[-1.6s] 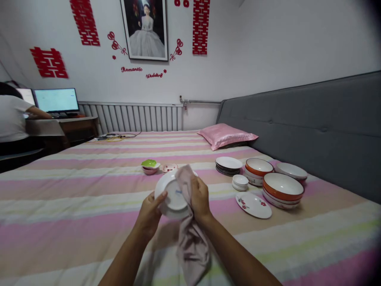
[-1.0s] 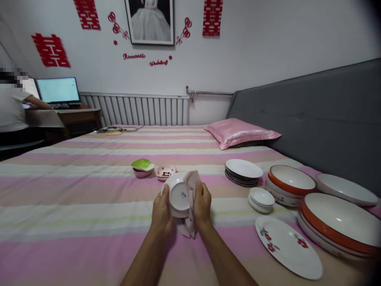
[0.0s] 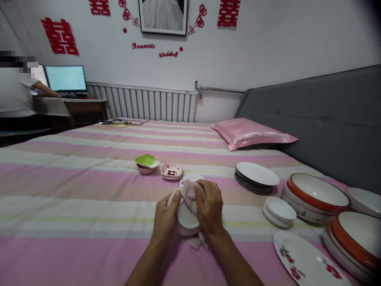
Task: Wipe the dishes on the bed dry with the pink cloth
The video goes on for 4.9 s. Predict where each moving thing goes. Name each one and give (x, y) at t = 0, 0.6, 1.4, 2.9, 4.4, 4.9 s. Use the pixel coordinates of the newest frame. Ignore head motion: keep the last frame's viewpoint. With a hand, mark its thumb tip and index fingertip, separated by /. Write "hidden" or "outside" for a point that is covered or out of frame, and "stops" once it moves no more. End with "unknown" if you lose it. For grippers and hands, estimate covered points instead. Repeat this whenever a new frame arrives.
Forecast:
white plate with red flowers: (185, 213) (187, 217) (185, 195) (180, 200) (178, 202) (186, 197)
pink cloth: (192, 203) (200, 215) (199, 209) (193, 216) (197, 217) (204, 222)
left hand: (182, 191)/(186, 190) (185, 193)/(189, 198) (170, 190)/(177, 184) (176, 191)/(170, 189) (179, 190)/(174, 186) (183, 193)/(184, 190)
right hand: (197, 186)/(195, 184) (195, 186)/(202, 200) (212, 183)/(203, 183) (206, 189)/(197, 185) (202, 180)/(192, 180) (209, 178)/(198, 179)

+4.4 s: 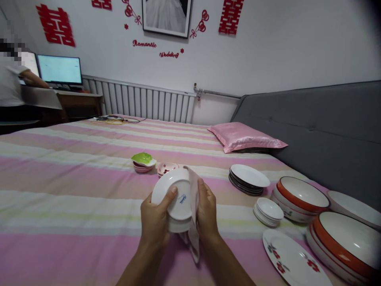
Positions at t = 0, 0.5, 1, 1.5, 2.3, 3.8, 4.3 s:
white plate with red flowers: (176, 199) (184, 195) (188, 212) (173, 192) (169, 186) (193, 203) (178, 191)
pink cloth: (193, 214) (200, 219) (204, 210) (191, 196) (178, 182) (199, 220) (191, 213)
left hand: (178, 188)/(172, 185) (182, 191)/(182, 189) (193, 197)/(190, 195) (170, 185)/(172, 178) (154, 183)/(170, 174) (189, 197)/(199, 185) (158, 186)/(179, 173)
right hand: (200, 179)/(190, 180) (207, 178)/(196, 179) (199, 180)/(191, 184) (199, 184)/(200, 177) (174, 201)/(177, 177) (205, 183)/(202, 166) (195, 190)/(199, 169)

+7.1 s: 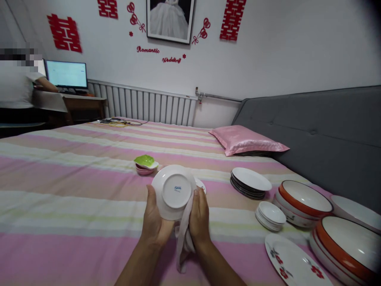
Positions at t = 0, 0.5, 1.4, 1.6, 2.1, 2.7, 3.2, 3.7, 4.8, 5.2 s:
white plate with red flowers: (174, 191) (189, 201) (171, 199) (162, 198) (187, 216) (173, 208) (170, 212) (160, 195) (175, 207) (159, 195)
pink cloth: (186, 224) (194, 228) (191, 236) (193, 225) (201, 228) (181, 225) (178, 220) (175, 225) (177, 222) (171, 217)
left hand: (153, 185)/(168, 174) (196, 206)/(196, 192) (153, 191)/(167, 184) (144, 191)/(154, 182) (180, 201)/(192, 196) (162, 199)/(179, 188) (168, 204)/(171, 185) (142, 194)/(160, 188) (159, 224)/(158, 198) (146, 200)/(161, 191)
right hand: (197, 191)/(192, 185) (206, 180)/(194, 186) (192, 189)/(185, 183) (201, 194)/(199, 178) (206, 189)/(204, 174) (176, 203)/(181, 185) (165, 217)/(167, 190) (163, 218)/(160, 194) (154, 234)/(146, 210) (158, 225)/(154, 202)

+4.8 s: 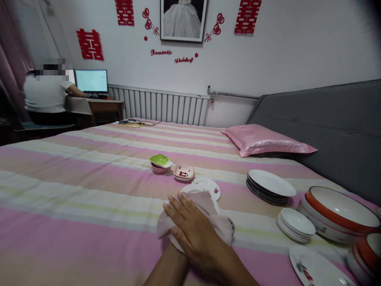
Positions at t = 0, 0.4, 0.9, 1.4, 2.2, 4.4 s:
white plate with red flowers: (192, 205) (175, 193) (197, 214) (178, 204) (152, 189) (329, 267)
pink cloth: (195, 220) (189, 214) (215, 227) (215, 214) (195, 222) (193, 213)
left hand: (177, 220)/(175, 195) (163, 196)/(176, 188) (187, 195)/(206, 188) (183, 209)/(187, 190) (126, 194)/(144, 179) outside
right hand: (173, 229)/(164, 206) (176, 221)/(171, 198) (200, 197)/(203, 177) (179, 220)/(175, 196) (184, 221)/(175, 222) outside

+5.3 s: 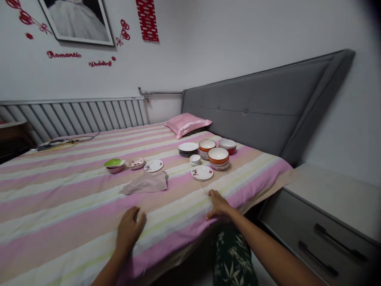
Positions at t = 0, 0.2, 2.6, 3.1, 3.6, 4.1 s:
pink cloth: (147, 184) (147, 184) (147, 184) (150, 184) (153, 184) (158, 185)
right hand: (208, 220)/(208, 196) (208, 219)/(209, 196) (204, 218)/(206, 196) (201, 216)/(204, 195) (200, 214)/(204, 195) (197, 207)/(203, 192)

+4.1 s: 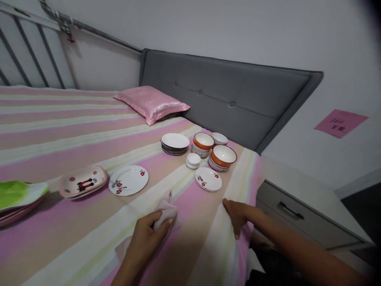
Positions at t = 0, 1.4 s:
pink cloth: (158, 222) (161, 212)
white plate with red flowers: (129, 180) (137, 200)
left hand: (172, 218)/(169, 228) (108, 216)/(116, 206)
right hand: (239, 242)/(222, 209) (151, 194)/(151, 191)

